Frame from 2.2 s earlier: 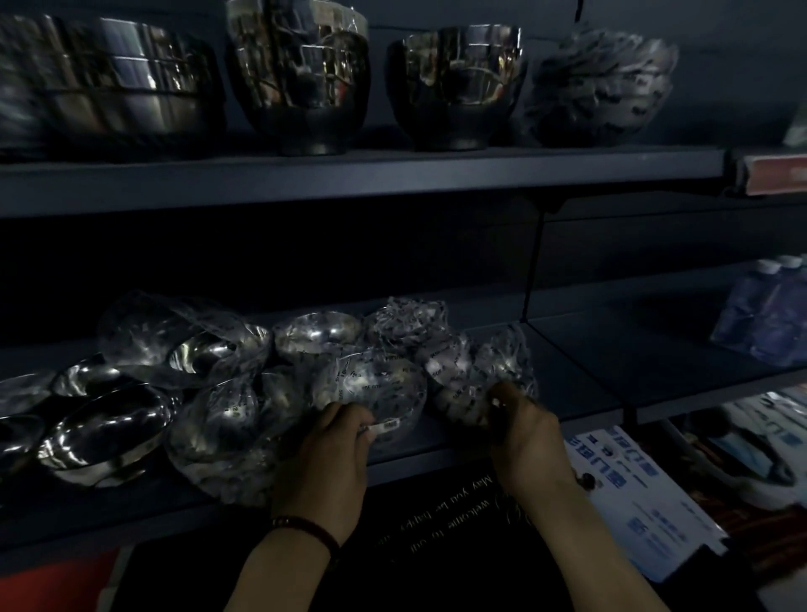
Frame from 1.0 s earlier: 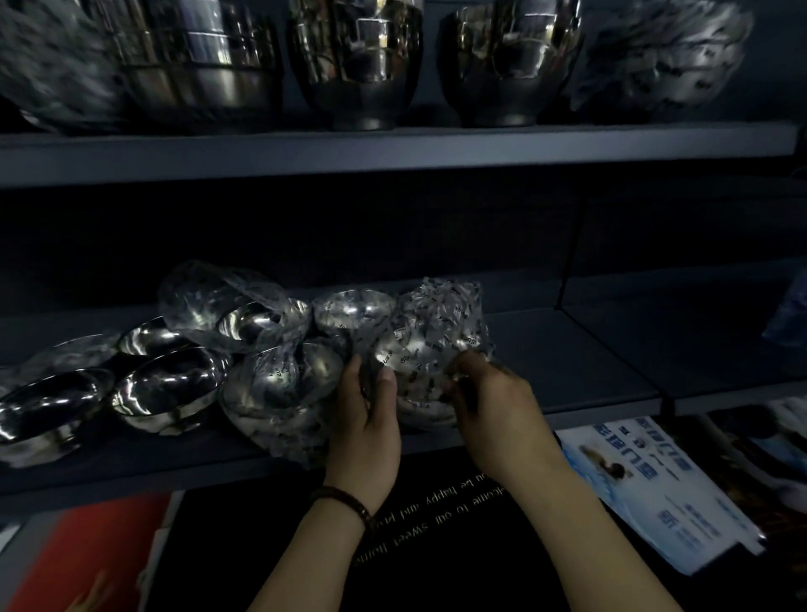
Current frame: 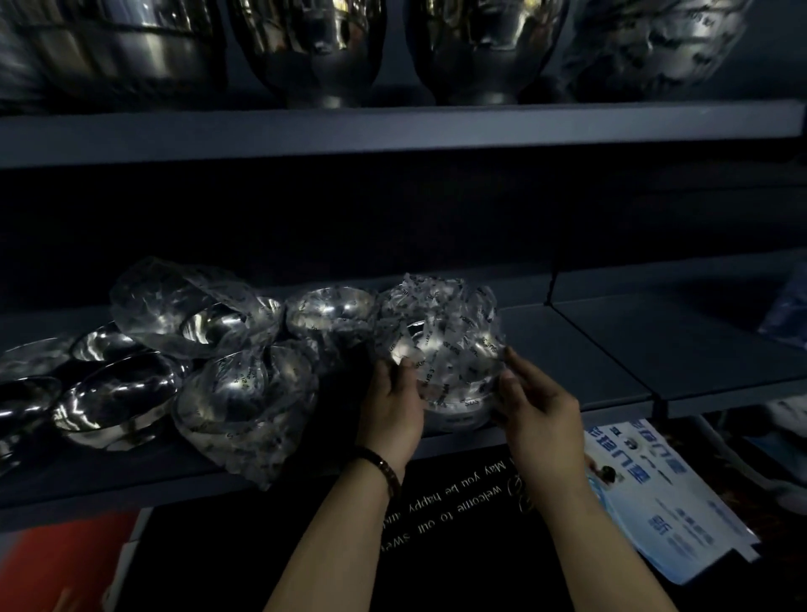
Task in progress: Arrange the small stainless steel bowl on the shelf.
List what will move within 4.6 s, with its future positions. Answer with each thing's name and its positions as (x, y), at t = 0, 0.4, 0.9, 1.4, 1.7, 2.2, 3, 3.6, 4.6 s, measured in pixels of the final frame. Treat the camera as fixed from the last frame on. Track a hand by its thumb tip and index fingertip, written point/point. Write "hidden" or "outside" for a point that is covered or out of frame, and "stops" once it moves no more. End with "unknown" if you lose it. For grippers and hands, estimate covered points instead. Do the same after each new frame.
steel bowl in printed plastic wrap: (451, 404) (510, 391) (538, 387) stops
steel bowl in printed plastic wrap: (444, 357) (509, 351) (546, 357) stops
steel bowl in printed plastic wrap: (332, 315) (332, 315) (339, 315) (343, 312) (340, 316) (356, 273) (515, 319) (525, 321) (568, 322)
left hand: (408, 347)/(401, 351) (449, 357)/(469, 356) (347, 349)/(350, 331) (333, 336)/(337, 327) (340, 321)/(349, 314) (335, 273)/(338, 268) (502, 342)/(514, 345) (479, 289)/(462, 273) (426, 332)/(431, 310)
right hand: (503, 372)/(504, 347) (541, 362)/(555, 335) (533, 365)/(550, 367) (538, 372)/(544, 368) (543, 370)/(546, 366) (546, 358)/(553, 362) (575, 356)/(586, 327) (573, 354)/(582, 317) (572, 363)/(604, 326)

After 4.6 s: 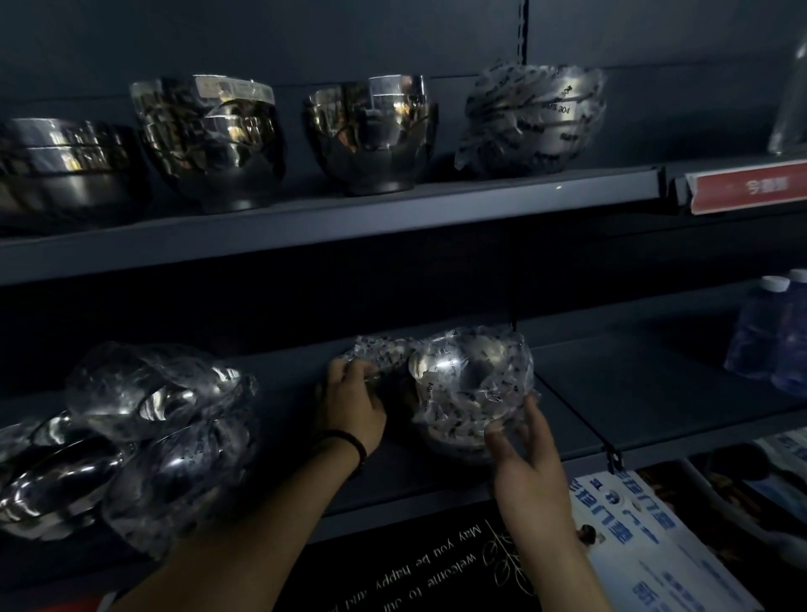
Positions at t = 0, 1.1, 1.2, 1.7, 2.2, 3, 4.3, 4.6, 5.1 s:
steel bowl in printed plastic wrap: (378, 361) (432, 293) (452, 305) (472, 359) (461, 353) (468, 337) stops
steel bowl in loose clear bag: (180, 477) (180, 477) (180, 477) (180, 477) (180, 477) (180, 477) (218, 465) (237, 455) (221, 467)
steel bowl in loose clear bag: (174, 396) (174, 396) (174, 396) (174, 396) (174, 396) (174, 396) (174, 396) (174, 396) (149, 399)
left hand: (369, 396)/(376, 372) (409, 314)/(417, 315) (429, 322)/(435, 323) (455, 374)/(456, 383) (405, 346)/(404, 349) (348, 438)/(364, 431) (192, 517)/(193, 478) (180, 508)/(169, 465) (116, 508)/(119, 492)
right hand: (491, 423)/(525, 382) (480, 424)/(507, 388) (487, 422)/(512, 389) (488, 420)/(515, 385) (479, 421)/(501, 385) (457, 440)/(466, 418) (259, 497)/(249, 483) (278, 472)/(274, 432) (167, 421)/(171, 414)

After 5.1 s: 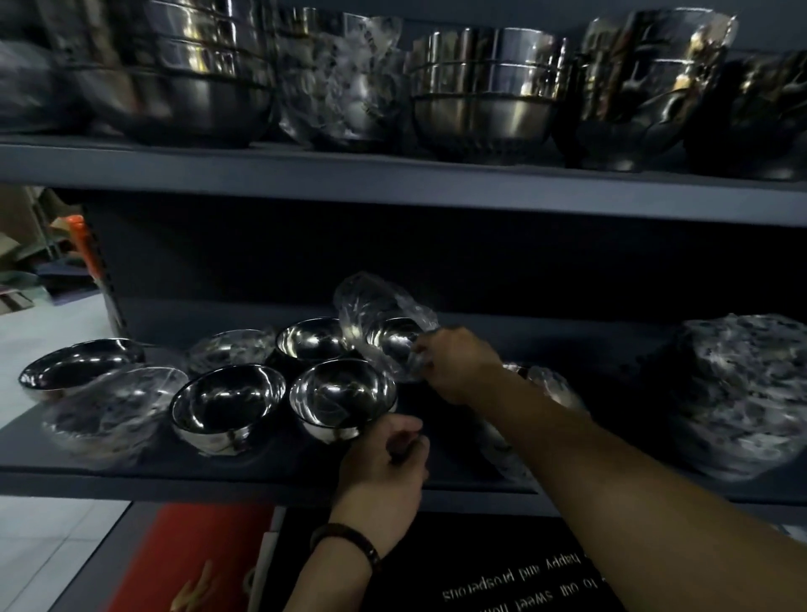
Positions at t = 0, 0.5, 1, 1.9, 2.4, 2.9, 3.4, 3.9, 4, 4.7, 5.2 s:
steel bowl in loose clear bag: (536, 410) (536, 410) (536, 410) (544, 444) (537, 448) (534, 437) stops
steel bowl in loose clear bag: (395, 337) (407, 324) (551, 353) (533, 383) stops
shiny steel bowl with barcode label: (343, 397) (343, 397) (343, 397) (343, 397) (343, 397) (343, 397) (344, 399) (345, 394) (340, 381) (502, 327) (543, 348)
left hand: (420, 438)/(425, 424) (406, 426)/(412, 417) (485, 424)/(470, 393) (503, 375)/(495, 391) (505, 377)/(497, 379) (385, 429)/(389, 410) (324, 430)/(319, 401) (338, 443)/(322, 387) (349, 446)/(311, 373) (507, 391)/(453, 317) (542, 365)/(505, 321)
right hand: (421, 363)/(416, 357) (441, 338)/(434, 339) (607, 397)/(597, 394) (603, 401)/(594, 371) (596, 402)/(577, 392) (531, 437)/(529, 414) (351, 346)/(346, 355) (365, 388)/(371, 397) (352, 371)/(372, 370) (643, 317)/(568, 305) (640, 348)/(587, 323)

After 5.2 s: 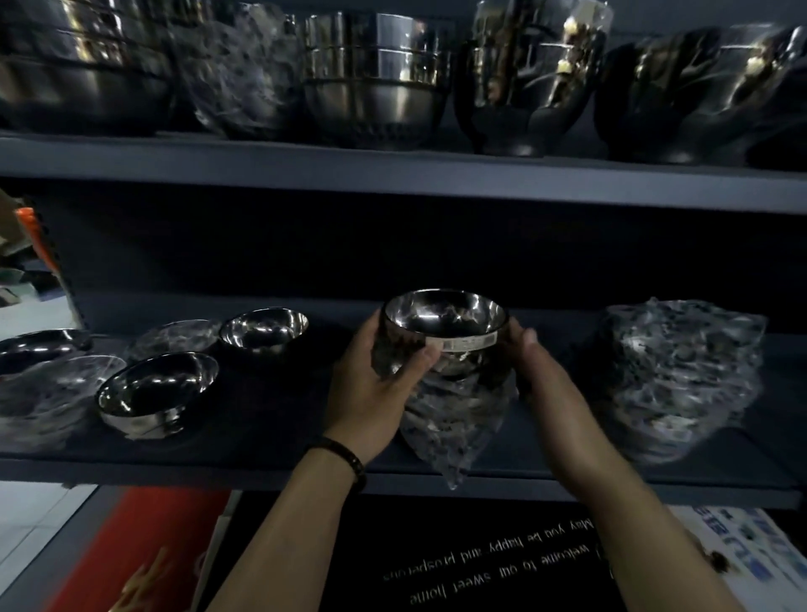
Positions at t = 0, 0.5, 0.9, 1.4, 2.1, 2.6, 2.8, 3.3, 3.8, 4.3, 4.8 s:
shiny steel bowl with barcode label: (444, 331) (451, 339) (347, 333) (264, 416) (253, 404) (260, 401) (262, 399) (250, 396) (266, 403) stops
small shiny steel bowl: (265, 332) (265, 332) (265, 332) (265, 332) (256, 332) (270, 329) (270, 317) (387, 279) (447, 354) stops
left hand: (436, 347)/(410, 305) (438, 363)/(420, 320) (297, 327)/(309, 318) (238, 416)/(230, 448) (227, 402)/(229, 429) (231, 417)/(234, 422) (238, 419)/(251, 426) (257, 398)/(248, 416) (400, 389)/(392, 319) (410, 381)/(419, 341) (409, 381)/(416, 342)
right hand: (524, 329)/(490, 307) (520, 341)/(502, 316) (388, 366)/(398, 310) (276, 457)/(326, 377) (265, 337)/(261, 339) (277, 343)/(278, 346) (280, 318)/(278, 324) (421, 303)/(407, 296) (483, 377)/(468, 362) (510, 374)/(487, 345) (501, 391)/(481, 364)

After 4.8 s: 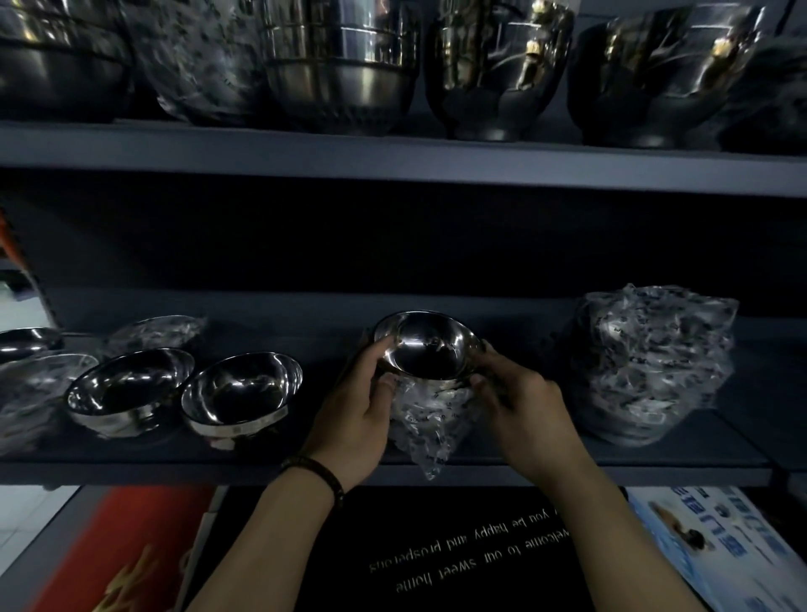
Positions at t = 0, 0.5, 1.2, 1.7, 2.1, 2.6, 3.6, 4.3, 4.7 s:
shiny steel bowl with barcode label: (242, 397) (242, 397) (228, 394) (229, 392) (216, 400) (220, 412) (228, 412) (250, 396) (239, 394)
small shiny steel bowl: (427, 347) (448, 344) stops
shiny steel bowl with barcode label: (130, 391) (130, 391) (126, 390) (104, 364) (168, 340) (230, 373) (231, 373) (258, 363) (254, 362)
left hand: (387, 371)/(394, 332) (222, 391)/(228, 376) (114, 419)/(114, 390) (103, 399)/(101, 394) (156, 382)/(159, 379) (212, 400)/(212, 384) (216, 403)/(210, 401) (204, 414)/(222, 382) outside
right hand: (479, 379)/(459, 353) (376, 394)/(374, 379) (225, 476)/(222, 411) (219, 478)/(222, 405) (222, 473)/(245, 373) (230, 461)/(245, 370) (231, 455)/(256, 365) (235, 459)/(298, 374) (90, 514)/(98, 452)

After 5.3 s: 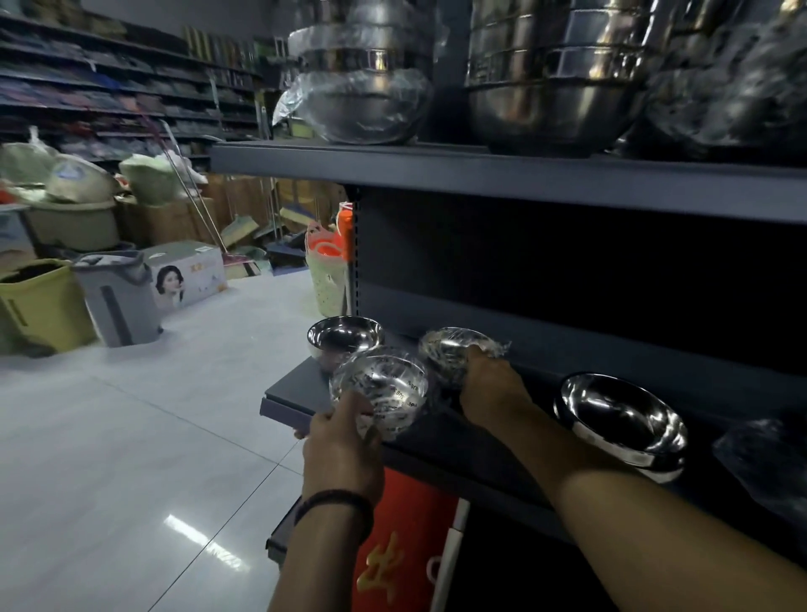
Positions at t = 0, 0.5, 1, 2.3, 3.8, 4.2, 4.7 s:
steel bowl in thin clear wrap: (381, 391) (392, 399) (411, 416) (444, 419) stops
steel bowl in printed plastic wrap: (459, 353) (456, 339) (426, 376) (452, 388) (452, 388) (446, 400) (442, 396)
small shiny steel bowl: (344, 341) (344, 341) (344, 341) (348, 341) (432, 354) (433, 361) (436, 360)
left hand: (376, 425)/(375, 409) (391, 425)/(390, 416) (386, 424)/(382, 374) (386, 385)/(386, 381) (435, 386)/(452, 375) (405, 356)/(401, 335) (413, 364)/(421, 349)
right hand: (472, 392)/(472, 353) (489, 338)/(481, 343) (464, 397)/(448, 394) (444, 473)/(462, 398) (445, 469)/(460, 398) (474, 441)/(482, 376) (457, 415)/(461, 361)

